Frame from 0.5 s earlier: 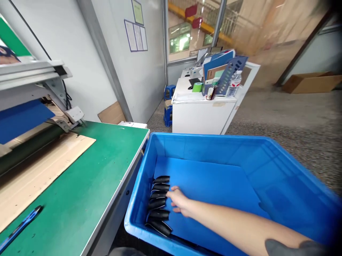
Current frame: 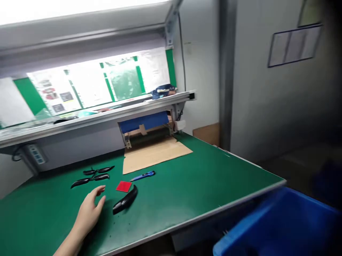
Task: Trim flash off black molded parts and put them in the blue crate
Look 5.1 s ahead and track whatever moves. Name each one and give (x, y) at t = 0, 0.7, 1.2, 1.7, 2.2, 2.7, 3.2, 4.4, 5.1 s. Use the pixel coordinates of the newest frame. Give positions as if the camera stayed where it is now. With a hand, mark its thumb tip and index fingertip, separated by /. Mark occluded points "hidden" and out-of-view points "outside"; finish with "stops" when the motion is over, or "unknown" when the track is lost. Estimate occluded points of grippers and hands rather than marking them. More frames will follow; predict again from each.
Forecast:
curved black molded parts: (126, 201) (133, 195) (128, 200) (114, 186) (111, 180) (107, 181) (109, 183) (110, 184) (108, 181)
blue utility knife: (143, 176) (142, 179) (142, 182) (139, 177) (128, 188) (132, 187) (138, 182) (130, 186) (136, 186)
left hand: (106, 195)/(105, 187) (132, 199)/(133, 193) (119, 206)/(128, 196) (114, 176)/(119, 180) (109, 174)/(112, 174) (107, 175)/(107, 173) (108, 179)/(108, 176) (108, 179)/(107, 176) (106, 176)/(106, 173)

